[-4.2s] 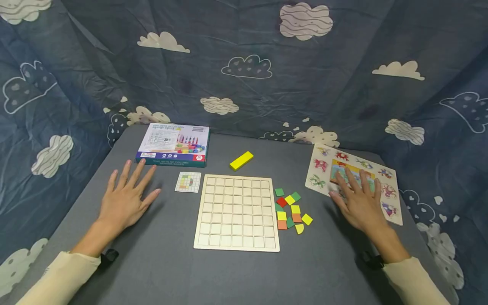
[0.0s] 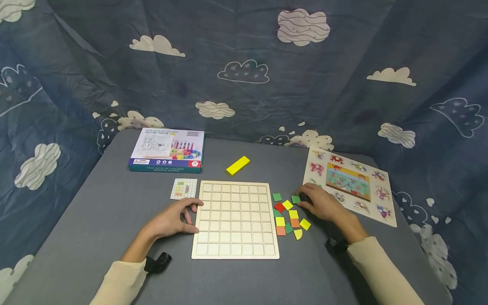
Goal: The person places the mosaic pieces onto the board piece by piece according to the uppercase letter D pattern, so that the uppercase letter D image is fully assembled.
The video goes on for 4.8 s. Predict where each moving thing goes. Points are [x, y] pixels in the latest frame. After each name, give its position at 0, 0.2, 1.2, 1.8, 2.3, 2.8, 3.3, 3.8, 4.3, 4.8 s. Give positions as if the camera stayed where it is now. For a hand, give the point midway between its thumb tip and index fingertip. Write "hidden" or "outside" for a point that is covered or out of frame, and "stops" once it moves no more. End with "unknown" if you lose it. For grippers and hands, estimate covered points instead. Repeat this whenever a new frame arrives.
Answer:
green square tile: [295, 199] [293, 197] [264, 191] [238, 187] [221, 184] [215, 189] [216, 194] stops
right hand: [302, 198] [300, 197] [271, 191] [246, 187] [229, 186] [224, 189] [224, 193] stops

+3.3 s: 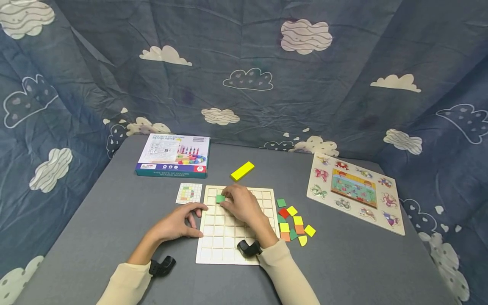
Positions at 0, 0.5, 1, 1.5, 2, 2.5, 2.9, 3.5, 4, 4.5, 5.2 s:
right hand: [229, 199] [229, 200] [229, 200] [229, 200] [230, 200] [241, 196] [265, 192] [285, 195] [287, 201] stops

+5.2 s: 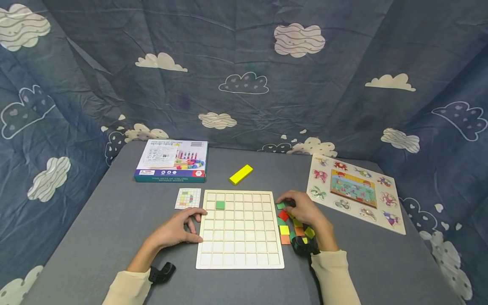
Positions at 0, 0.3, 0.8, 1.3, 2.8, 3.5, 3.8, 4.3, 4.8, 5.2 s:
green square tile: [281, 206] [280, 205] [279, 202] [268, 200] [229, 205] stops
right hand: [287, 205] [287, 205] [285, 202] [275, 200] [237, 204] [239, 204] [250, 202] [280, 198] [292, 204] [297, 205]

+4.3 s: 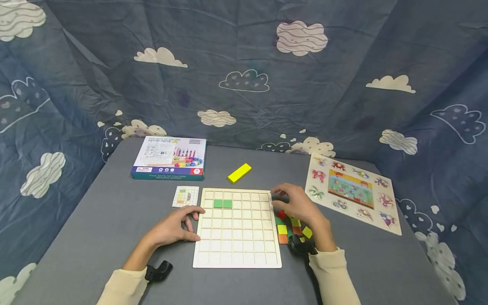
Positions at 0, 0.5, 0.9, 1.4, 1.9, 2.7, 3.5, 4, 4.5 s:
yellow square tile: [290, 212] [290, 212] [290, 212] [290, 212] [290, 213] [290, 212] [291, 207] [279, 200] [261, 196]
right hand: [278, 198] [290, 203] [296, 205] [298, 210] [297, 211] [296, 212] [299, 208] [287, 200] [269, 196]

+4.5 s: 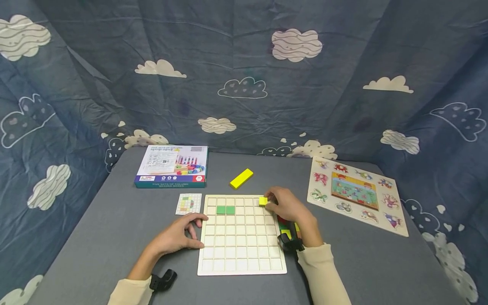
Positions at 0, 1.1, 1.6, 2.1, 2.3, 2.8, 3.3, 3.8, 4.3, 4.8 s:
yellow square tile: [263, 201] [240, 209] stops
right hand: [271, 201] [250, 209] [250, 209] [250, 209] [250, 209] [250, 209] [255, 209] [270, 211] [286, 216] [302, 218]

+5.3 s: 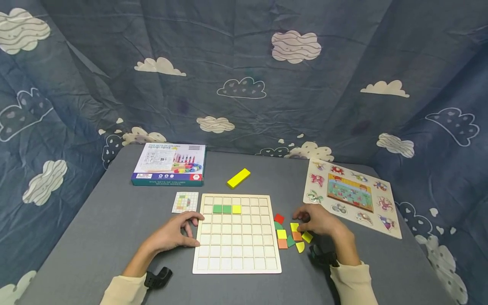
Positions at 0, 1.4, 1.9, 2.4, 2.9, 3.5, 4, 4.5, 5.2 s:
yellow square tile: [294, 227] [295, 227] [294, 223] [281, 213] [250, 207] [221, 210] [217, 214] stops
right hand: [302, 224] [302, 227] [301, 221] [286, 212] [257, 206] [230, 207] [226, 211] [226, 215] [227, 221]

